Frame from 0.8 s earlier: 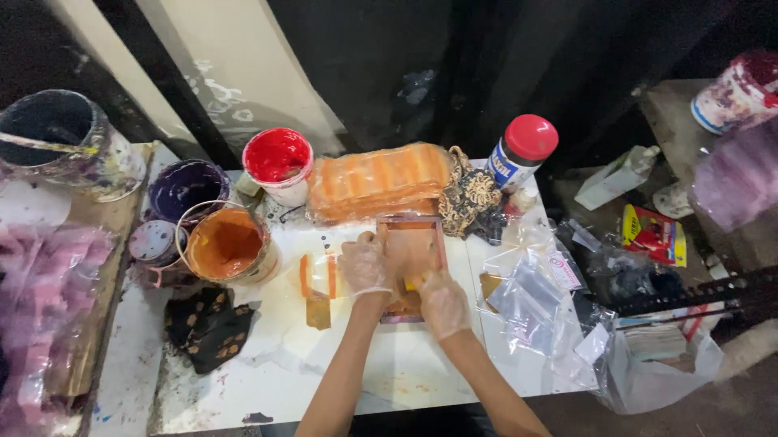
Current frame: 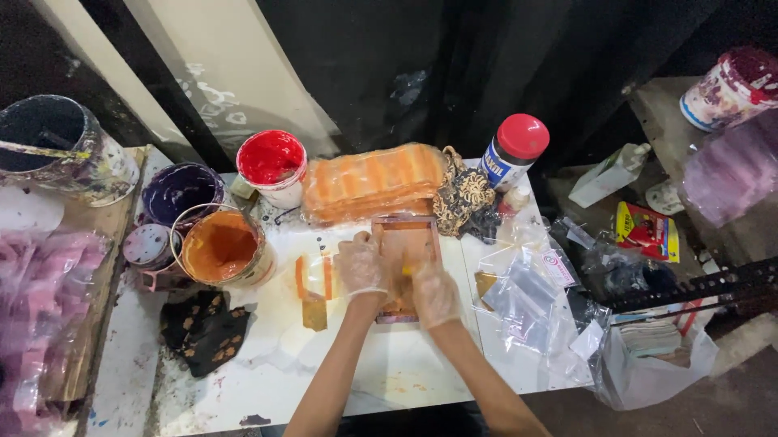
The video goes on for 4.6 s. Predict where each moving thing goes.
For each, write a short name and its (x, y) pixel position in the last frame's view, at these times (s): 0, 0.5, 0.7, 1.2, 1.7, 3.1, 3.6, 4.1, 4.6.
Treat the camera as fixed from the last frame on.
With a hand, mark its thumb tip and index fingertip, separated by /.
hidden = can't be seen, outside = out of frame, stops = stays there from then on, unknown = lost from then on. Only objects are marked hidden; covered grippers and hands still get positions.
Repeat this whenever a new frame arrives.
wooden screen-printing frame with orange mesh: (406, 267) (406, 266) (407, 268) (405, 269) (408, 267) (406, 267) (409, 264) (454, 236) (404, 287)
small yellow squeegee: (411, 268) (397, 252) (397, 250) (405, 264) (408, 283) (410, 221) (413, 218) (451, 183) (380, 233)
left hand: (382, 253)/(390, 234) (381, 246)/(382, 237) (384, 247)/(385, 235) (383, 248)/(386, 237) (379, 245)/(383, 238) (328, 250)/(332, 242) (339, 263)/(334, 234) (334, 257)/(338, 235) (296, 231)/(298, 212)
right hand: (420, 272)/(424, 258) (413, 252)/(414, 258) (402, 246)/(397, 250) (420, 257)/(423, 263) (425, 280)/(424, 287) (422, 263)/(435, 274) (436, 259)/(440, 264) (477, 239)/(477, 229) (426, 264)/(427, 258)

